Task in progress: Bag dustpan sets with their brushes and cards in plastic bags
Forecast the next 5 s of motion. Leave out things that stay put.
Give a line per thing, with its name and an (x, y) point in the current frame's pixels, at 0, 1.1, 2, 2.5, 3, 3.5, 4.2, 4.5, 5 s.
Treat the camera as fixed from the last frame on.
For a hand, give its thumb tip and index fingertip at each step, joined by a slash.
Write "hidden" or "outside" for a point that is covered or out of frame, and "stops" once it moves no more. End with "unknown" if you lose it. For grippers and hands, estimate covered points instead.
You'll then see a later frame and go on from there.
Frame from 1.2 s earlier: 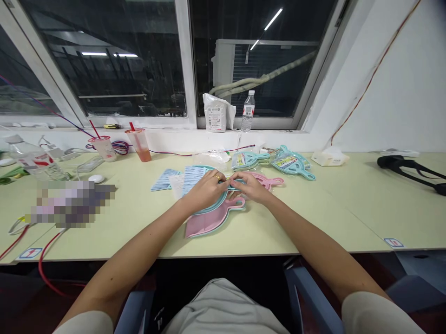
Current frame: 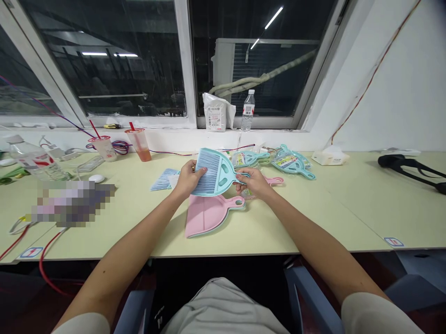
light blue dustpan: (217, 175) (229, 167) (229, 171) (236, 167) (235, 171) (232, 175) (227, 179) (226, 179) (223, 176)
light blue hand brush: (214, 173) (226, 165) (228, 169) (235, 166) (234, 169) (232, 173) (230, 175) (230, 176) (227, 174)
yellow printed label card: hidden hidden (205, 177) (217, 179) (212, 182) (206, 165) (219, 178) (218, 178) (215, 175)
left hand: (207, 168)/(202, 167) (205, 181)/(201, 182) (195, 179)/(192, 179) (209, 177)/(204, 175) (201, 173)/(202, 173) (201, 146)/(202, 148) (217, 162)/(217, 163) (217, 161)/(213, 158) (205, 167)/(211, 171)
right hand: (234, 176)/(235, 177) (247, 166)/(248, 165) (249, 166)/(249, 166) (258, 161)/(257, 163) (256, 163)/(255, 164) (252, 165)/(251, 166) (247, 167)/(246, 169) (246, 168)/(245, 169) (243, 168)/(243, 169)

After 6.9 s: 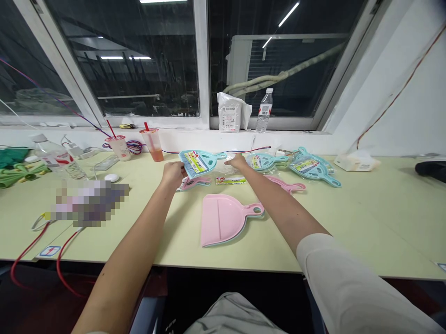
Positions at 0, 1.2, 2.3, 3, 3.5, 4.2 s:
light blue dustpan: (201, 164) (211, 169) (220, 173) (223, 173) (229, 174) (230, 174)
light blue hand brush: (204, 162) (216, 166) (224, 170) (228, 170) (233, 171) (234, 171)
yellow printed label card: (195, 162) (206, 167) (214, 171) (218, 171) (224, 171) (225, 172)
clear plastic bag: (226, 165) (253, 163) (250, 174) (250, 173) (244, 173) (241, 174)
left hand: (186, 163)/(186, 160) (196, 166)/(196, 163) (204, 173)/(205, 169) (207, 174)/(210, 170) (211, 171)/(215, 170) (211, 172)/(212, 171)
right hand: (224, 163)/(233, 157) (266, 154)/(266, 144) (258, 157)/(258, 157) (253, 166)/(251, 157) (251, 165)/(252, 160) (254, 165)/(254, 160)

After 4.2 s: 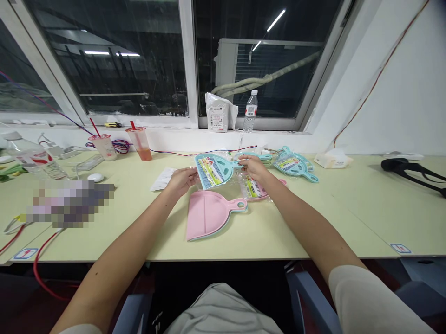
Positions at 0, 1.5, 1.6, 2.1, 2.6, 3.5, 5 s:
light blue dustpan: (216, 173) (219, 166) (220, 163) (203, 170) (224, 189) (223, 191) (230, 189)
light blue hand brush: (220, 170) (223, 165) (223, 161) (206, 170) (225, 190) (224, 193) (231, 191)
yellow printed label card: (211, 171) (214, 166) (212, 159) (198, 164) (223, 178) (221, 182) (228, 180)
clear plastic bag: (226, 172) (221, 168) (220, 166) (205, 171) (223, 187) (223, 190) (229, 188)
left hand: (197, 171)/(198, 169) (195, 164)/(190, 162) (197, 163)/(196, 164) (189, 166)/(191, 163) (210, 169)/(207, 171) (203, 170)/(201, 169) (210, 175)/(210, 172)
right hand: (239, 163)/(240, 159) (241, 165)/(243, 160) (241, 164)/(243, 159) (226, 171)/(228, 169) (238, 175)/(237, 167) (239, 175)/(237, 170) (244, 176)/(249, 173)

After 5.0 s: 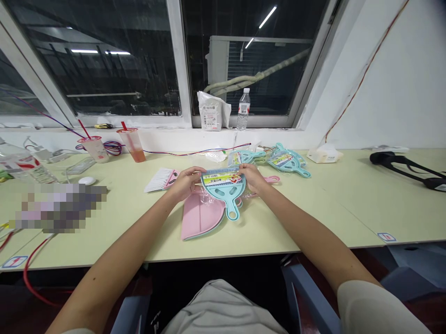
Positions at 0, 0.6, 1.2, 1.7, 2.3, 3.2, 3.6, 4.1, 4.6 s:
light blue dustpan: (224, 187) (227, 187) (226, 186) (226, 190) (225, 193) (223, 184) (220, 181) (220, 179) (210, 163)
light blue hand brush: (225, 189) (228, 189) (227, 188) (226, 192) (226, 194) (225, 187) (221, 183) (222, 181) (213, 162)
yellow printed label card: (222, 179) (224, 179) (223, 177) (220, 182) (215, 183) (217, 177) (217, 174) (217, 172) (203, 160)
clear plastic bag: (223, 186) (225, 187) (225, 186) (223, 189) (220, 191) (220, 184) (219, 181) (219, 179) (208, 163)
left hand: (204, 174)/(204, 171) (204, 174)/(203, 177) (204, 169)/(205, 168) (208, 174)/(208, 178) (210, 174)/(208, 180) (204, 171)/(203, 177) (199, 170)/(199, 174) (199, 169)/(198, 173) (192, 166)/(189, 168)
right hand: (238, 174)/(243, 171) (239, 176)/(243, 170) (240, 174)/(243, 168) (225, 169)/(221, 171) (210, 176)/(207, 180) (231, 169)/(231, 170) (234, 165)/(236, 161) (233, 161)/(236, 159) (225, 173)/(229, 166)

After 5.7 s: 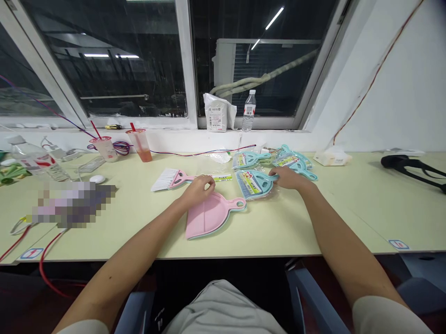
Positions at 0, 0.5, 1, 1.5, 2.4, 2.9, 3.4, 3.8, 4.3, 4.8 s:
pink dustpan: (208, 215) (208, 215) (208, 215) (208, 215) (208, 215) (206, 213) (206, 205) (205, 191) (211, 180) (214, 182)
pink brush with white bristles: (173, 179) (173, 179) (173, 179) (173, 179) (170, 179) (172, 180) (195, 180) (204, 186) (210, 176) (212, 180)
left hand: (213, 185)/(215, 188) (214, 186)/(215, 190) (217, 190)/(219, 193) (216, 191)/(220, 194) (188, 179)/(195, 173) (192, 176)/(198, 175) (216, 183)/(227, 179) (231, 196)/(239, 192) (208, 169)/(200, 163) (210, 173)/(207, 172)
right hand: (276, 183)/(270, 178) (278, 186)/(273, 181) (276, 186)/(272, 181) (276, 187)/(273, 185) (236, 216)/(228, 199) (229, 214)/(230, 207) (227, 200)/(227, 193) (227, 196)/(226, 191) (236, 182)/(233, 178) (231, 185)/(234, 188)

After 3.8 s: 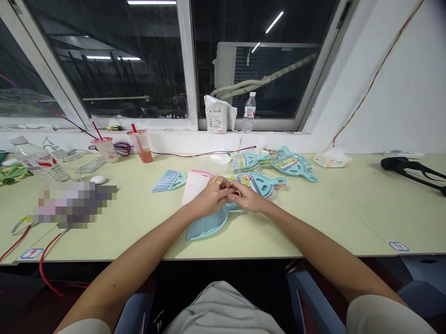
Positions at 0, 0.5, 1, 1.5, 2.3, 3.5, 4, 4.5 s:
pink dustpan: (206, 192) (212, 181) (214, 183) (215, 184) (221, 175) (231, 168) (223, 185) (221, 187)
pink brush with white bristles: (204, 187) (211, 177) (213, 181) (213, 182) (220, 172) (230, 167) (224, 183) (224, 185)
yellow printed label card: hidden hidden hidden hidden hidden (202, 173) (208, 184) (213, 187)
left hand: (232, 197)/(239, 193) (208, 170)/(201, 164) (211, 174)/(207, 173) (211, 174)/(207, 174) (209, 171)/(208, 174) (195, 167)/(196, 166) (207, 166)/(203, 165) (209, 170)/(208, 171)
right hand: (228, 197)/(226, 192) (236, 183)/(233, 179) (232, 186)/(234, 189) (230, 190)/(237, 195) (238, 178)/(239, 181) (251, 168)/(254, 170) (240, 178)/(240, 179) (238, 180)/(238, 181)

